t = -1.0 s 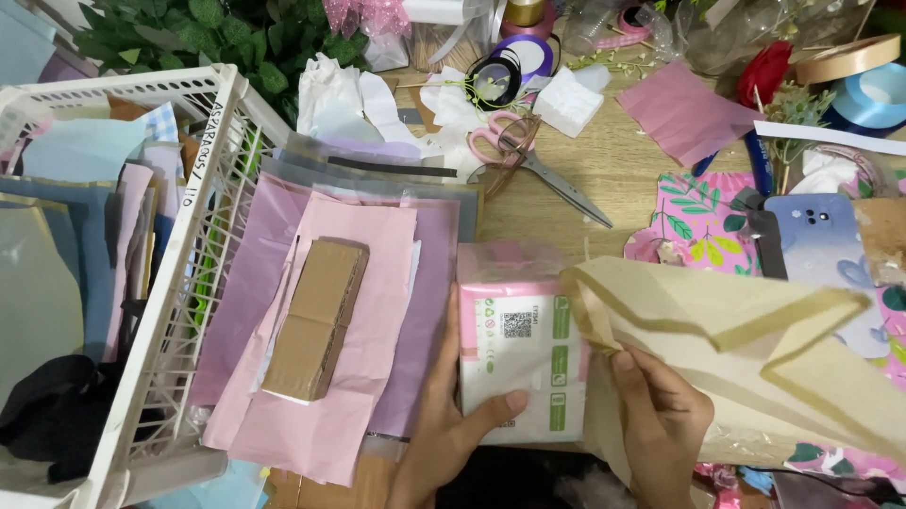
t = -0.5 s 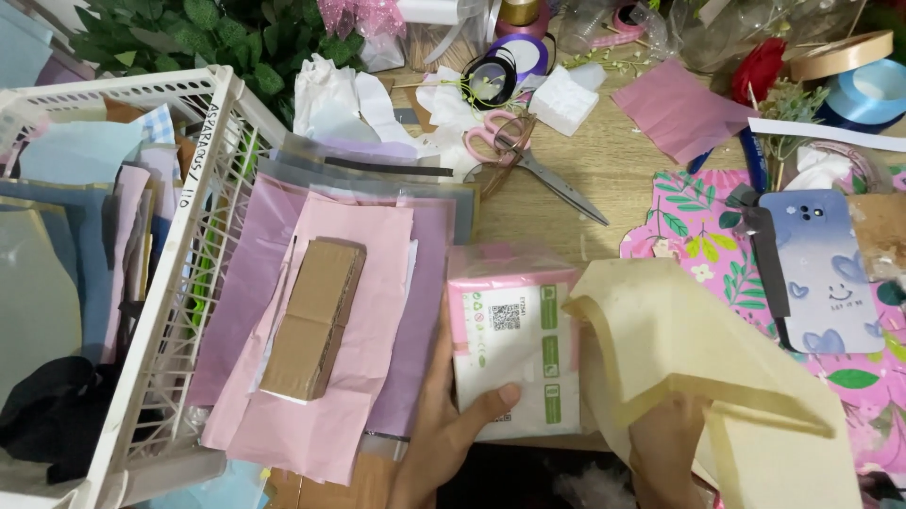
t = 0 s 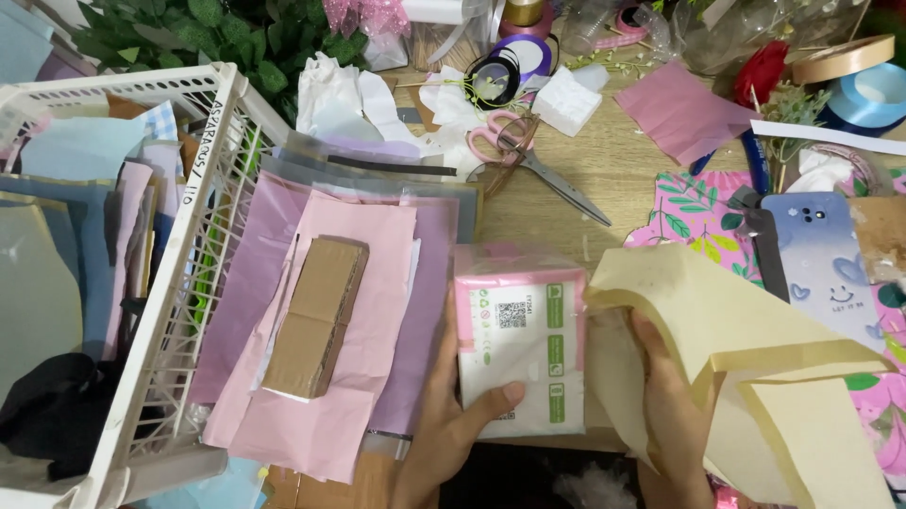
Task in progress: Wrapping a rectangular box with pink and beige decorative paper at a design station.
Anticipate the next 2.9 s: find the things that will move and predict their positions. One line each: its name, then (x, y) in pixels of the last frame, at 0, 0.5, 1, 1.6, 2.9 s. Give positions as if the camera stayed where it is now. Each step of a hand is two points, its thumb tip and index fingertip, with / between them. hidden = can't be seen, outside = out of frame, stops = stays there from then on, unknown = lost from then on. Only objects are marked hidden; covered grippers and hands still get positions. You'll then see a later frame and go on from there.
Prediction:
pink and white tissue pack: (520, 344) (513, 337) (494, 185) (535, 180) (532, 231)
beige wrapping paper sheets: (729, 375) (726, 328) (728, 301) (650, 341) outside
left hand: (521, 385)/(457, 284) (517, 372)/(472, 285) (511, 222)/(399, 174) (542, 198)/(459, 176) outside/(430, 501)
right hand: (640, 310)/(662, 296) (641, 306)/(627, 294) (690, 311)/(679, 318) (685, 373)/(639, 330) outside

